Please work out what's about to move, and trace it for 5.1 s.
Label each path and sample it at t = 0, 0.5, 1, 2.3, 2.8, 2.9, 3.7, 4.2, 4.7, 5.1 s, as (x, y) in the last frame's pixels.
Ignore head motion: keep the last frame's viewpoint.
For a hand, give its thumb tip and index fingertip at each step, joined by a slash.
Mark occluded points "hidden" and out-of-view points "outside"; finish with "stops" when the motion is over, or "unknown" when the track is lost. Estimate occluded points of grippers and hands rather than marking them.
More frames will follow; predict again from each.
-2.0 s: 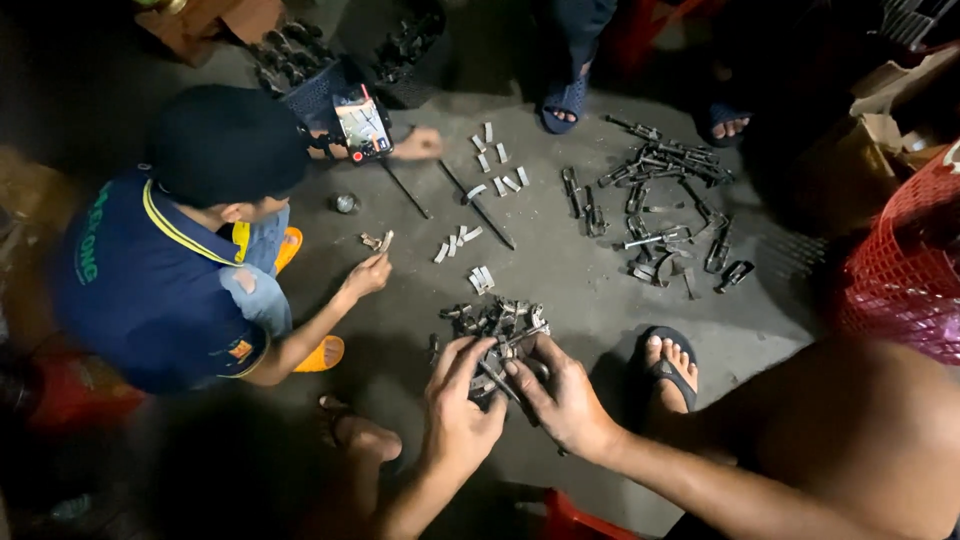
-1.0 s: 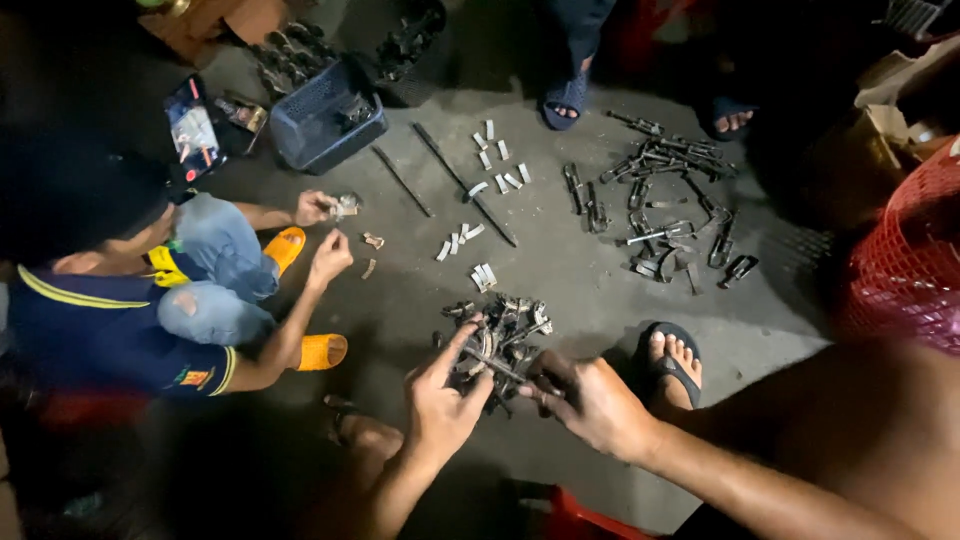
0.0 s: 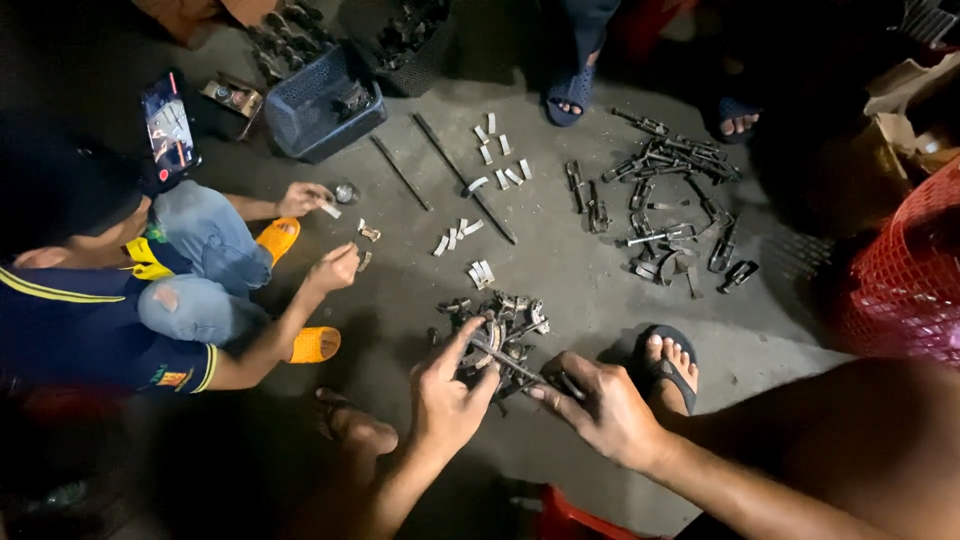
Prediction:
metal clamp assembly with long bolt: (495, 354) (494, 354) (498, 351) (506, 370) (516, 369) (517, 370) (497, 357) (493, 354) (503, 367) (506, 369)
left hand: (488, 371)/(481, 318) (490, 372)/(482, 319) (488, 368)/(481, 316) (493, 386)/(494, 331) (508, 391)/(510, 340) (509, 392)/(511, 341) (486, 371)/(476, 319) (484, 373)/(478, 314) (490, 386)/(491, 330) (507, 398)/(507, 337)
right hand: (538, 396)/(554, 392) (543, 390)/(543, 394) (542, 396)/(550, 378) (537, 349)/(534, 352) (533, 347)/(534, 354) (533, 347)/(535, 356) (543, 390)/(553, 398) (544, 387)/(539, 402) (533, 382)/(531, 359) (522, 374)/(519, 362)

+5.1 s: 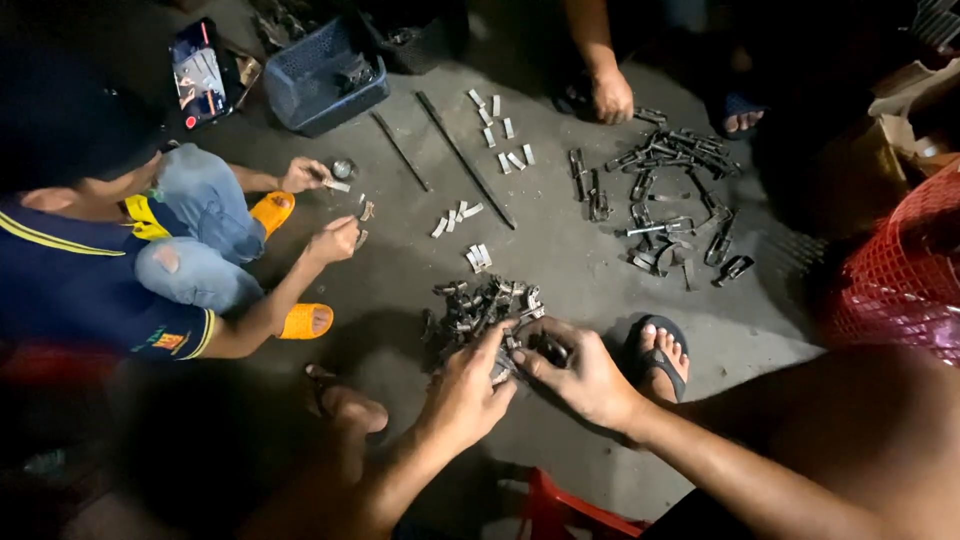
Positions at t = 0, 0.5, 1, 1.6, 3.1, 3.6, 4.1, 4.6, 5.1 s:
metal clamp assembly with long bolt: (507, 354) (508, 357) (509, 354) (511, 352) (501, 354) (516, 363) (525, 375) (513, 365) (500, 352)
left hand: (506, 383)/(509, 322) (508, 384)/(508, 324) (501, 384)/(514, 302) (495, 380)/(512, 315) (492, 365)/(494, 330) (509, 376)/(517, 345) (519, 390)/(528, 386) (514, 379)/(512, 347) (507, 362)/(500, 330)
right hand: (522, 359)/(520, 348) (524, 361)/(518, 349) (528, 352)/(525, 339) (531, 349)/(529, 335) (541, 331)/(548, 308) (542, 355)/(567, 355) (548, 357)/(569, 351) (564, 346)/(576, 351) (576, 321)/(568, 354)

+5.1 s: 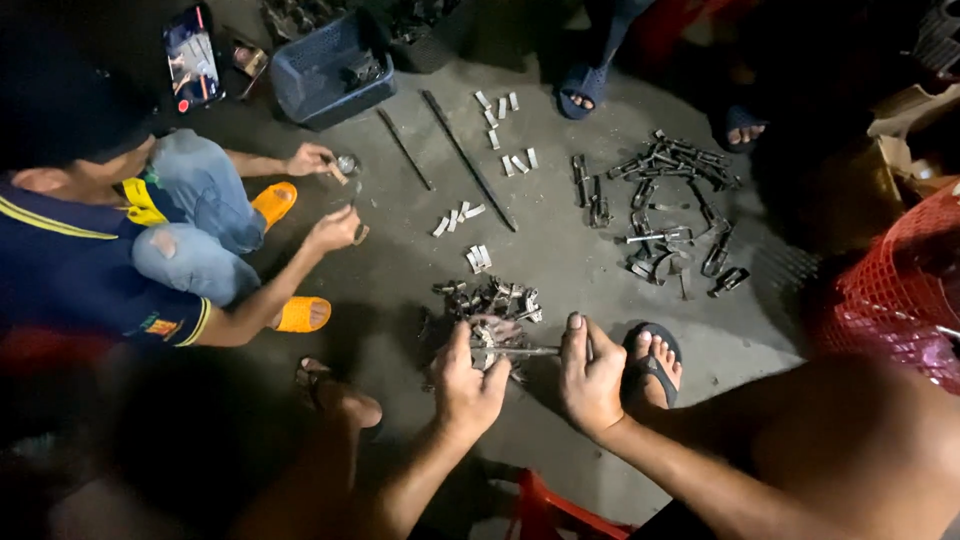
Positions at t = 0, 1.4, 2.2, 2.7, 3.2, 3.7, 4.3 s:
metal clamp assembly with long bolt: (498, 348) (492, 334) (477, 320) (485, 330) hidden hidden hidden
left hand: (505, 359)/(500, 327) (478, 341)/(466, 250) (443, 335)/(439, 249) (406, 314)/(409, 292) (433, 348)/(423, 342) (446, 383)/(452, 361) (452, 381)/(468, 361)
right hand: (576, 321)/(567, 354) (526, 342)/(534, 372) (524, 362)/(524, 346) (521, 354)/(525, 337) (471, 329)/(470, 328) (522, 303)/(519, 312) (647, 230)/(650, 228)

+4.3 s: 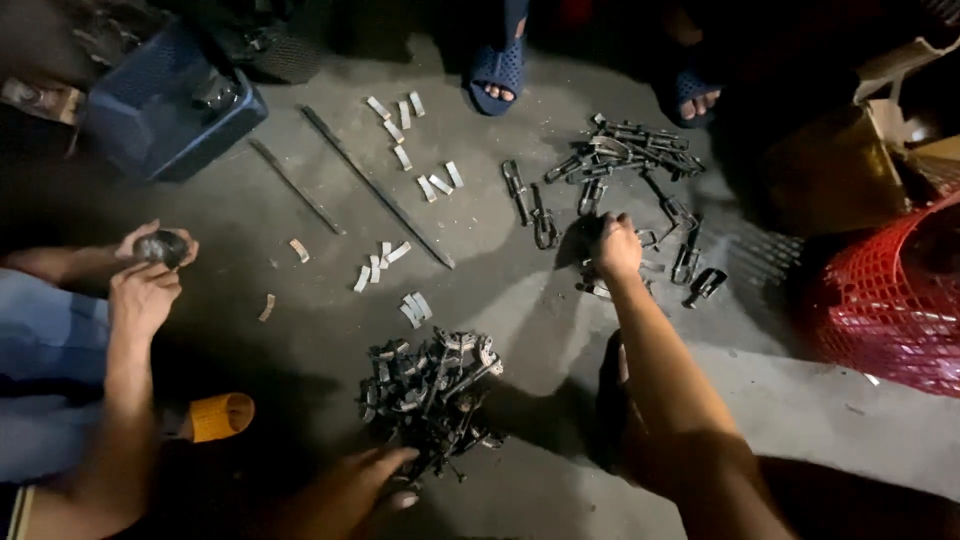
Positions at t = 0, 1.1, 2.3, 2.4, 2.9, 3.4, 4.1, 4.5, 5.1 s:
U-shaped metal bracket: hidden (459, 304) (381, 356) (383, 360) (376, 358) (354, 356) (408, 384) (441, 501) (431, 425)
small dark metal tool: hidden (503, 300) (501, 312) (502, 307) (519, 308) (513, 320) hidden hidden (524, 363)
left hand: (399, 499)/(417, 458) (430, 290)/(433, 286) (367, 349)/(364, 352) (369, 351)/(367, 353) (359, 354)/(354, 356) (334, 351)/(332, 355) (421, 397)/(426, 379) (449, 515)/(449, 503) (450, 434)/(450, 434)
right hand: (607, 230)/(609, 226) (479, 304)/(481, 305) (492, 336)/(502, 319) (488, 324)/(503, 318) (507, 317)/(518, 317) (510, 330)/(519, 334) (479, 342)/(484, 345) (567, 399)/(573, 383) (535, 355)/(544, 356)

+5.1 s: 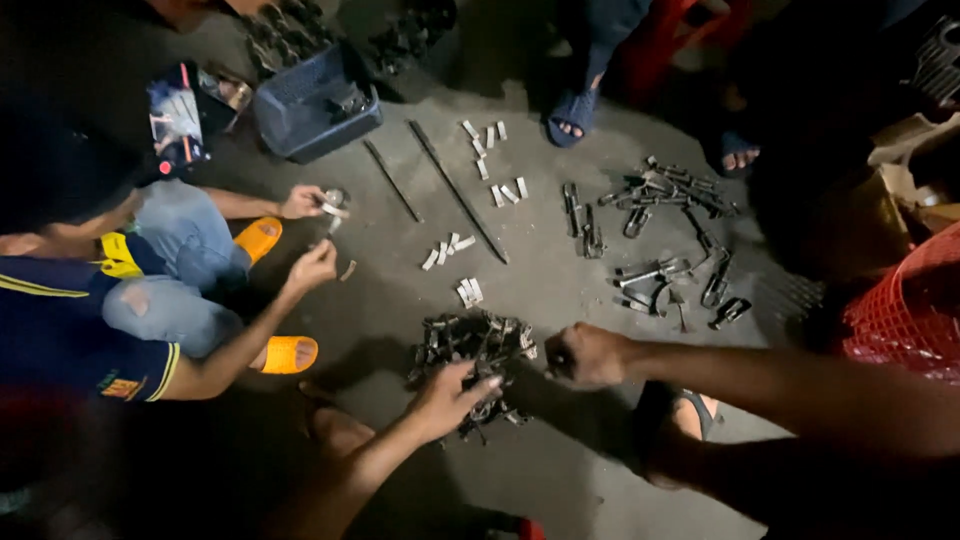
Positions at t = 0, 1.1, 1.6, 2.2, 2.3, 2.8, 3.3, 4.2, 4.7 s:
U-shaped metal bracket: (477, 381) (491, 406) (484, 408) (485, 405) (485, 403) (481, 398) (479, 399) (483, 396) (482, 392)
small dark metal tool: (558, 357) (579, 340) stops
left hand: (494, 389)/(492, 393) (494, 419)/(490, 407) (490, 420)/(488, 399) (484, 416)/(485, 400) (484, 414)/(482, 401) (482, 411)/(483, 397) (480, 411)/(479, 397) (479, 411)/(483, 391) (478, 403)/(481, 390)
right hand: (569, 351)/(576, 353) (574, 350)/(584, 344) (573, 355)/(583, 348) (584, 351)/(589, 340) (585, 352)/(589, 339) (584, 347)/(592, 346) (587, 358)/(592, 345) (572, 351)/(580, 342) (581, 350)/(589, 343)

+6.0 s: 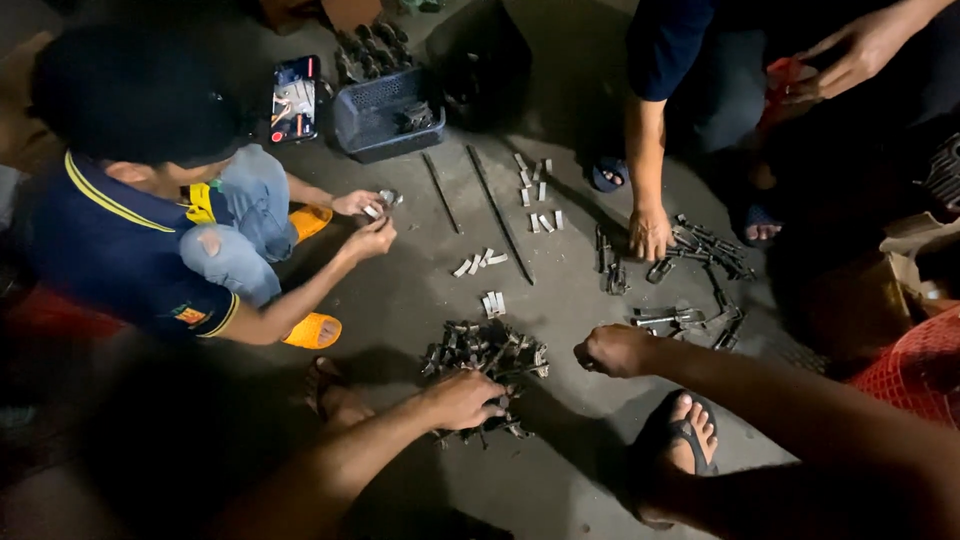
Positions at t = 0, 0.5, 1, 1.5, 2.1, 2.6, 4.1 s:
right hand: (587, 366)/(597, 366) (591, 393)/(609, 376) (587, 386)/(609, 373) (583, 360)/(605, 370) (595, 380)/(610, 375) (597, 365)/(615, 368) (610, 374)/(606, 383)

